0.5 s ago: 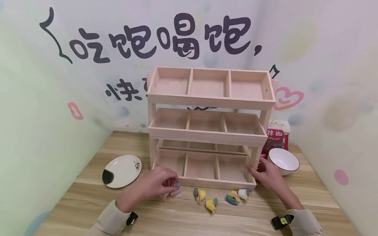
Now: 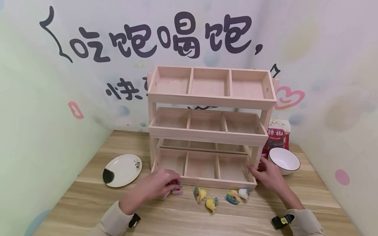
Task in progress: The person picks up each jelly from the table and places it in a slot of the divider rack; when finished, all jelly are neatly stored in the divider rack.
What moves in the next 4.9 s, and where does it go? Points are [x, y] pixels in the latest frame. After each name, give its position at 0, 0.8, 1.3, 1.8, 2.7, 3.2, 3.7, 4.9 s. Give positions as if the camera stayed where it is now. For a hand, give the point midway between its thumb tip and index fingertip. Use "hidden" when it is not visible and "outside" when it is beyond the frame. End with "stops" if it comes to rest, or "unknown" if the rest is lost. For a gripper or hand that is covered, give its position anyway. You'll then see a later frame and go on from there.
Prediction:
pink jelly cup: [177, 190] [177, 174] [178, 166] stops
left hand: [179, 186] [179, 171] [177, 160] [178, 159] [181, 164] [181, 166] [180, 165] [170, 197]

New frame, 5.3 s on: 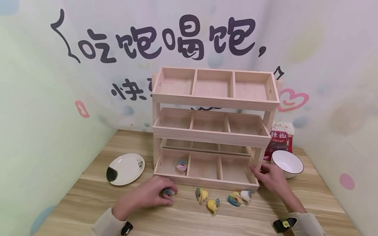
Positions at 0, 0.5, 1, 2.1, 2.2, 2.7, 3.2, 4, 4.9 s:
pink jelly cup: [168, 193] [171, 190] [172, 164] [170, 164] [170, 164] [170, 166] [170, 166] hidden [169, 165]
left hand: [174, 198] [176, 193] [177, 166] [175, 163] [173, 165] [172, 168] [173, 168] [190, 169] [205, 194]

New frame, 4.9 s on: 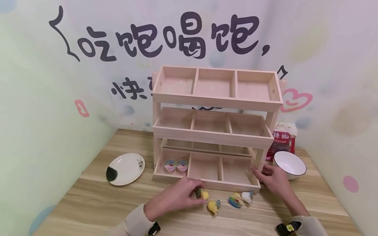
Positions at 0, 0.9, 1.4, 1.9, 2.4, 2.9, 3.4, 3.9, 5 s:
yellow jelly cup: [203, 195] [201, 195] [203, 186] [201, 170] [198, 165] [196, 167] stops
left hand: [205, 195] [205, 198] [206, 187] [206, 172] [201, 168] [199, 170] [199, 169] [199, 170] [220, 213]

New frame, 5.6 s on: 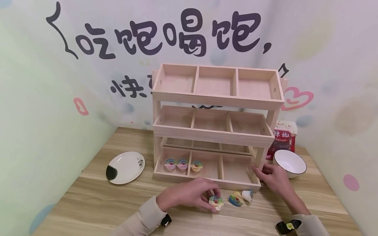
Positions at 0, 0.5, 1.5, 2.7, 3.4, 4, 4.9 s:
yellow jelly cup: [216, 203] [218, 201] [209, 167] stops
left hand: [217, 205] [221, 203] [212, 168] [211, 169] [219, 167] [240, 200] [243, 199]

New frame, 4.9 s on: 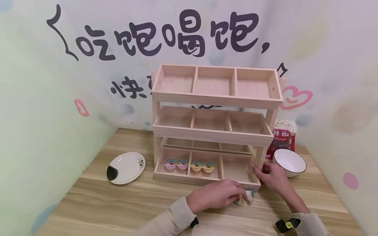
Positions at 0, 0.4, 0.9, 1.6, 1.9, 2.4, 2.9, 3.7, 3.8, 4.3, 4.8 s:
orange jelly cup with blue lid: [238, 201] [236, 202] [235, 198] [237, 188] [235, 173] [230, 170] stops
left hand: [242, 198] [242, 196] [240, 201] [241, 189] [238, 174] [232, 172] [231, 173] [235, 172] [239, 175] [254, 202] [248, 203]

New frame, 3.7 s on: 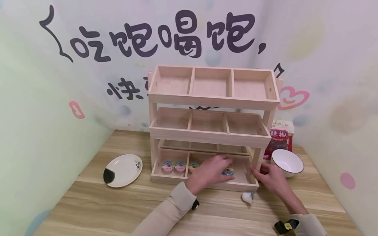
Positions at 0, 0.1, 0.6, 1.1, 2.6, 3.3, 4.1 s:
white jelly cup: [247, 197] [247, 197] [249, 201] [246, 201] [244, 176] [241, 172] [240, 173]
left hand: [232, 173] [236, 176] [252, 203] [246, 205] [247, 177] [245, 174] [243, 174]

